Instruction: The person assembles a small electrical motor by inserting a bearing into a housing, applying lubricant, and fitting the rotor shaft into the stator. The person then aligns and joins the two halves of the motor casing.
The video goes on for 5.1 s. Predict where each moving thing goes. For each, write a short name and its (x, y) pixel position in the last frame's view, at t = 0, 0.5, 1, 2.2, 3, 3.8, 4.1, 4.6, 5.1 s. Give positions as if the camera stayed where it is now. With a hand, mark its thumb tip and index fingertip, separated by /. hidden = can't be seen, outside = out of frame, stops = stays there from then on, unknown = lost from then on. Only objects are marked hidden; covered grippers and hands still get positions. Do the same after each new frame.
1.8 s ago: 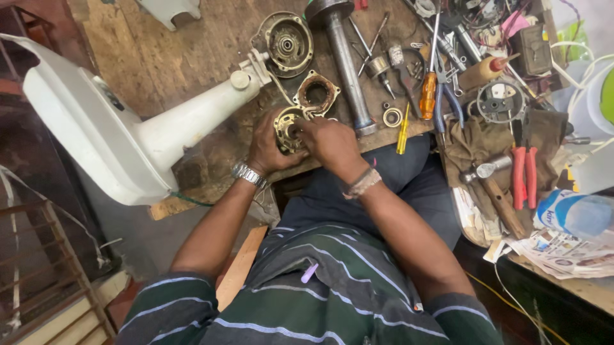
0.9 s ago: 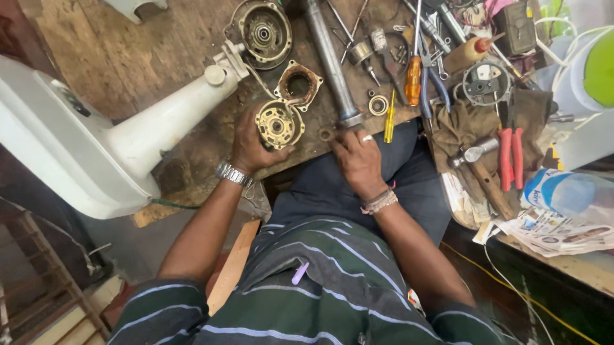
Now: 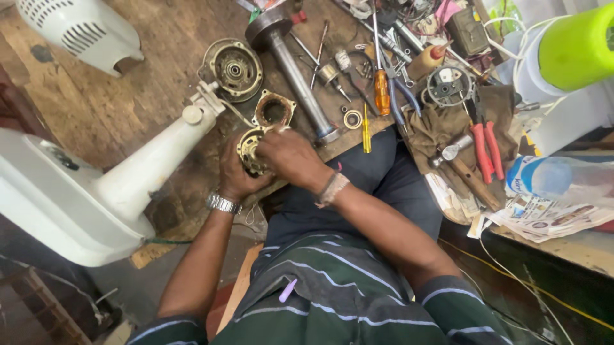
brass-coloured round motor end housing: (252, 151) (263, 151) (264, 149) (270, 158) stops
left hand: (277, 170)/(250, 131) (280, 169)/(253, 132) (280, 167)/(252, 129) (287, 174)/(257, 136) (286, 174)/(257, 137) (284, 174)/(262, 138) (286, 174)/(259, 139) (284, 175)/(257, 139) (283, 175)/(255, 138)
right hand: (267, 157)/(262, 146) (350, 101)/(352, 94) (345, 89)/(355, 79) (306, 155)/(300, 143) (285, 163)/(270, 156) (276, 170)/(272, 164) (288, 162)/(278, 153) (331, 165)/(335, 160) (316, 172)/(322, 162)

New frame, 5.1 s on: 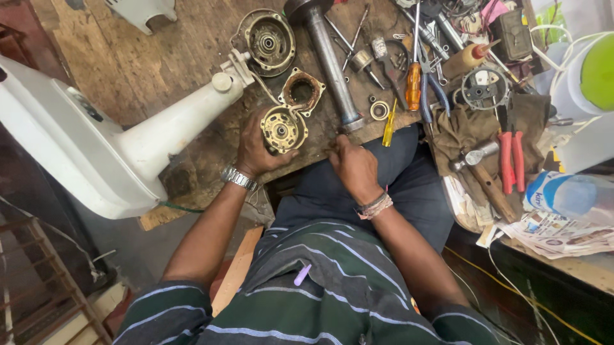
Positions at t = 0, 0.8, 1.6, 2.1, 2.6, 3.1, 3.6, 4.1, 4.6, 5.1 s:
round metal bearing retainer ring: (379, 110) (379, 110) (379, 110) (378, 107) (319, 116) (300, 117) (284, 130) (282, 129) stops
right hand: (329, 153)/(337, 143) (296, 132)/(289, 125) (345, 121)/(340, 113) (375, 116)/(375, 105) (325, 122)/(325, 107) (311, 116)/(302, 107) (294, 126)/(283, 117) (296, 126)/(281, 121) (296, 131)/(275, 119) (293, 131)/(278, 123)

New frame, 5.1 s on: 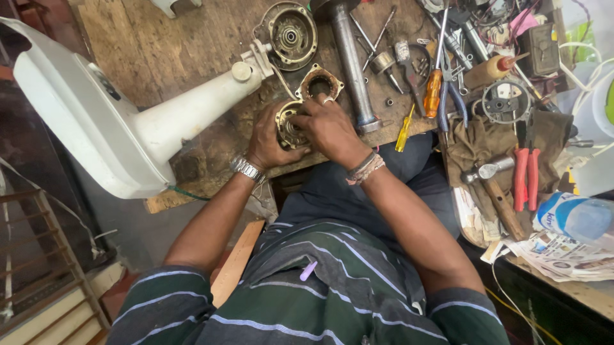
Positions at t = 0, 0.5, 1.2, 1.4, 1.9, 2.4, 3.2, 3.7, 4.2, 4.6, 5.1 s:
left hand: (309, 148)/(290, 100) (294, 131)/(291, 103) (285, 123)/(292, 104) (286, 124)/(291, 103) (277, 121)/(292, 101) (288, 126)/(289, 105) (291, 120)/(292, 102) (289, 118)/(289, 103) stops
right hand: (307, 130)/(294, 120) (301, 133)/(290, 119) (310, 135)/(297, 128) (310, 134)/(298, 125) (301, 130)/(290, 120) (299, 127)/(289, 118) (297, 126)/(309, 124) (300, 134)/(310, 125) (432, 82)/(438, 72) (461, 32)/(462, 30) (488, 50)/(492, 42)

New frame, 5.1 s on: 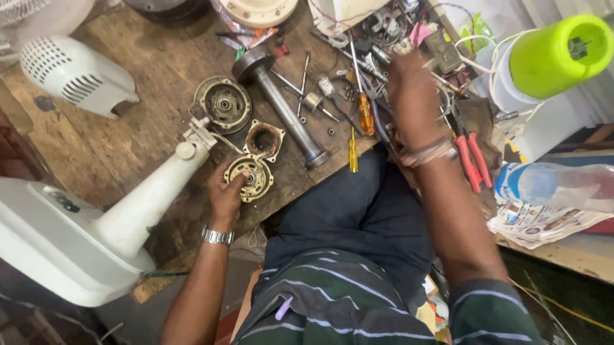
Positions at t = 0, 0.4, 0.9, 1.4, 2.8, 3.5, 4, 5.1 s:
steel punch rod: (380, 55) (380, 55) (394, 55) (448, 15) (255, 153) (265, 155) (268, 159) (260, 167)
right hand: (396, 68)/(396, 62) (415, 75)/(415, 67) (404, 74)/(408, 57) (458, 45)/(468, 30) (264, 155)/(261, 131) (271, 155)/(271, 136) (272, 159)/(274, 140) (267, 164)/(264, 146)

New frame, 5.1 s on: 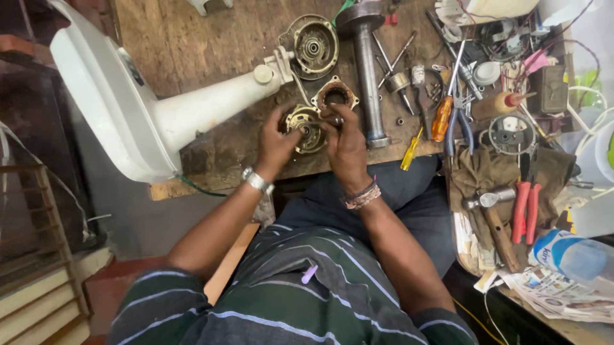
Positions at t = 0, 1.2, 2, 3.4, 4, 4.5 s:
steel punch rod: (326, 122) (308, 120) (309, 118) (333, 135) (320, 126) (391, 134)
left hand: (301, 128)/(294, 102) (308, 133)/(297, 102) (309, 130)/(299, 106) (305, 144)/(296, 105) stops
right hand: (327, 124)/(336, 104) (309, 123)/(307, 108) (312, 126)/(311, 107) (332, 140)/(346, 132) (320, 130)/(320, 119) (386, 137)/(406, 132)

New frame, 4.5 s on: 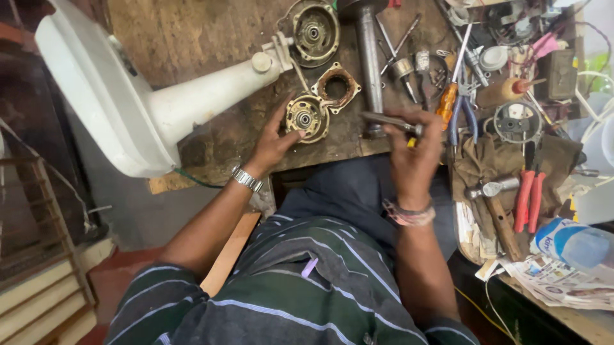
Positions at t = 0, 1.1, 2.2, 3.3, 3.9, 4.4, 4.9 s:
steel punch rod: (391, 122) (336, 124) (317, 111) (440, 88) (485, 79) (478, 90) (478, 90)
oil squeeze bottle with red nozzle: (502, 93) (502, 93) (502, 93) (502, 93) (502, 93) (508, 91) (402, 119)
left hand: (306, 133)/(294, 92) (307, 145)/(292, 98) (313, 145)/(294, 97) (312, 145)/(292, 97) (308, 146)/(286, 97) (312, 143)/(288, 96) (315, 142)/(293, 95)
right hand: (387, 125)/(407, 120) (335, 128)/(343, 119) (305, 119)/(310, 104) (439, 100)/(452, 87) (464, 110)/(476, 96) (486, 92)/(521, 82) (386, 126)/(413, 110)

